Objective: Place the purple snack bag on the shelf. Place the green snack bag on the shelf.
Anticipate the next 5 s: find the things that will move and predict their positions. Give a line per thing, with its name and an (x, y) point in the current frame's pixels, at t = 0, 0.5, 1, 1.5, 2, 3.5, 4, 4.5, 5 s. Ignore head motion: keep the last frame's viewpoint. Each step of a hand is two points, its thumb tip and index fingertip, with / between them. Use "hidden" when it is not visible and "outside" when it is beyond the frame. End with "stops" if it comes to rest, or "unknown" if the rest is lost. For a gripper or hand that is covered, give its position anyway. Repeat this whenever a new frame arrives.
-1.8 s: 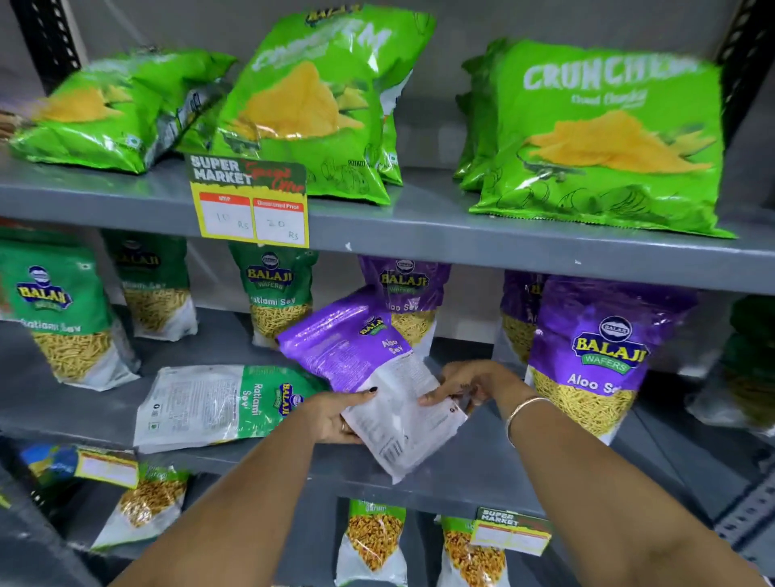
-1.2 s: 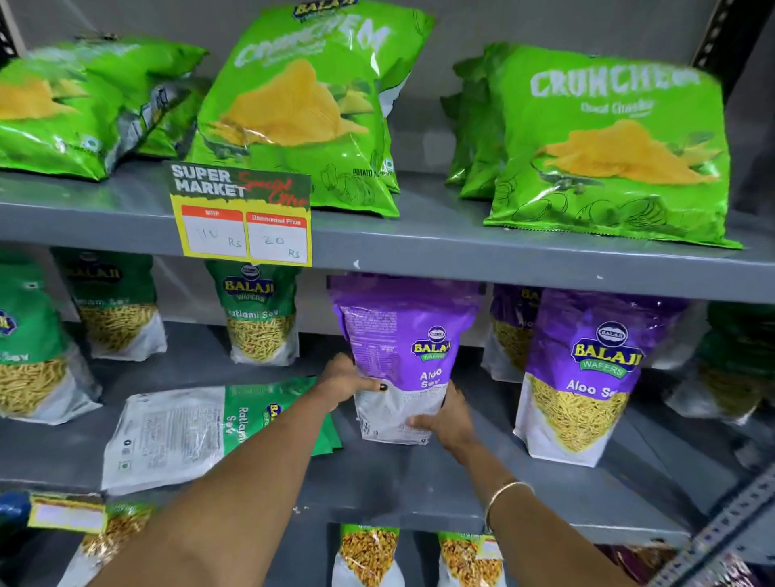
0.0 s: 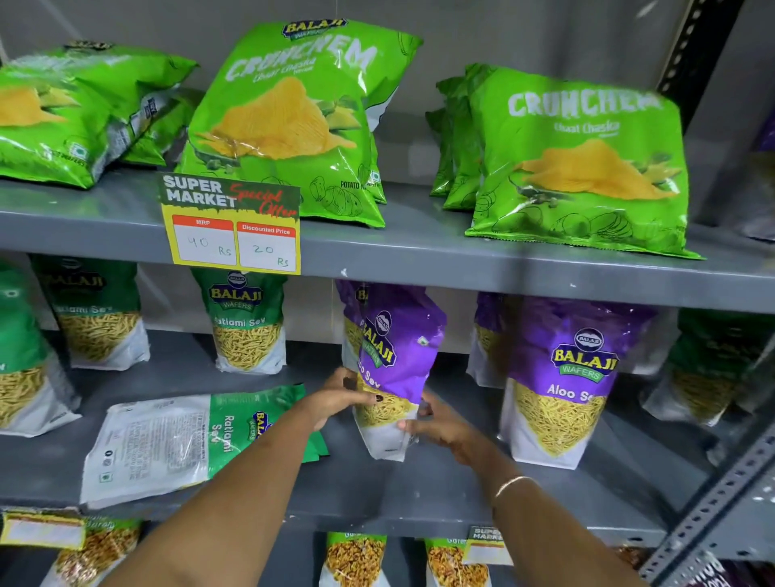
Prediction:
green Ratlami Sev snack bag: (200, 442) (200, 442) (200, 442) (164, 448) (158, 405) (188, 363) (205, 356) (196, 354) (196, 354)
left hand: (378, 407)/(364, 385) (370, 410)/(345, 382) (295, 395)/(274, 381) (174, 411)/(166, 413) (156, 426)/(178, 402) (186, 406)/(192, 362) (186, 404)/(180, 376) (157, 420)/(141, 412) outside
right hand: (392, 430)/(400, 401) (405, 417)/(404, 394) (405, 428)/(410, 430) (221, 439)/(219, 467) (197, 404)/(212, 389) (185, 430)/(233, 379) (219, 417)/(244, 379) (222, 441)/(229, 448) (8, 417)/(78, 393)

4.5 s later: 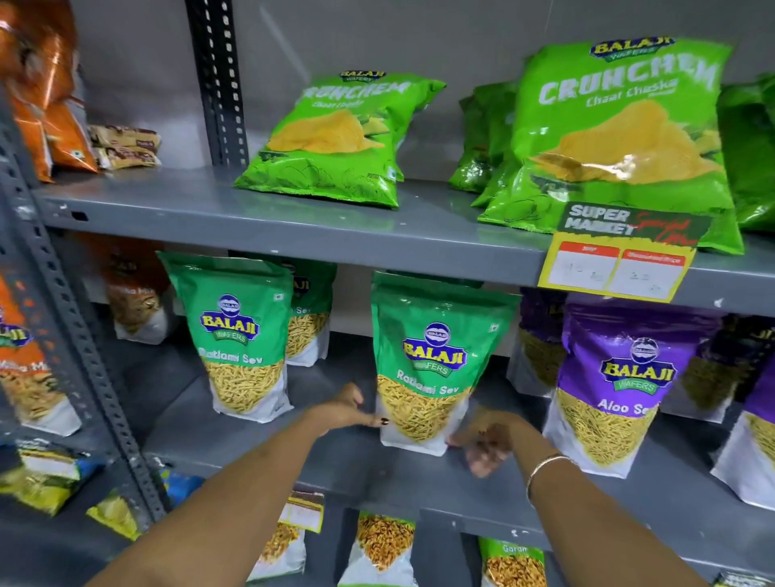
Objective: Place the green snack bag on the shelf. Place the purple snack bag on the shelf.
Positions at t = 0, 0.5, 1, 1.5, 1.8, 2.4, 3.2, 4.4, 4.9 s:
green Ratlami Sev snack bag: (432, 363) (432, 363) (432, 363) (432, 363) (432, 363) (432, 363) (431, 392) (410, 395) (410, 395)
green Ratlami Sev snack bag: (236, 336) (247, 337) (239, 357) (237, 367) (240, 365) (224, 373) stops
left hand: (386, 421)/(365, 412) (234, 406)/(223, 382) (217, 429)/(211, 401) (205, 442)/(202, 411) (205, 439)/(202, 407) (363, 438)/(352, 415) (398, 468)/(382, 438) (529, 484)/(529, 491) (594, 472)/(575, 444)
right hand: (445, 447)/(458, 456) (260, 406)/(295, 387) (233, 426)/(270, 398) (225, 434)/(267, 408) (225, 435)/(266, 410) (417, 428)/(483, 416) (434, 467)/(451, 424) (613, 471)/(635, 456) (629, 471)/(618, 435)

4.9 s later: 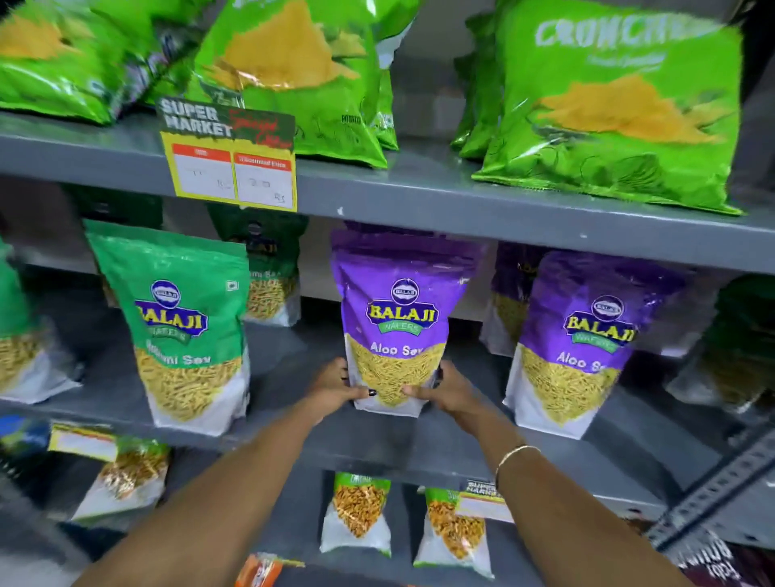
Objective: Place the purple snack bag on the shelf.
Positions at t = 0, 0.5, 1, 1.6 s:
purple Aloo Sev snack bag: (398, 324) (392, 351) (394, 357) (375, 356)
left hand: (373, 399)/(362, 375) (354, 428)/(348, 395) (357, 442)/(342, 411) (539, 415)/(496, 382)
right hand: (404, 397)/(414, 367) (400, 429)/(415, 394) (403, 434)/(432, 397) (577, 410)/(596, 397)

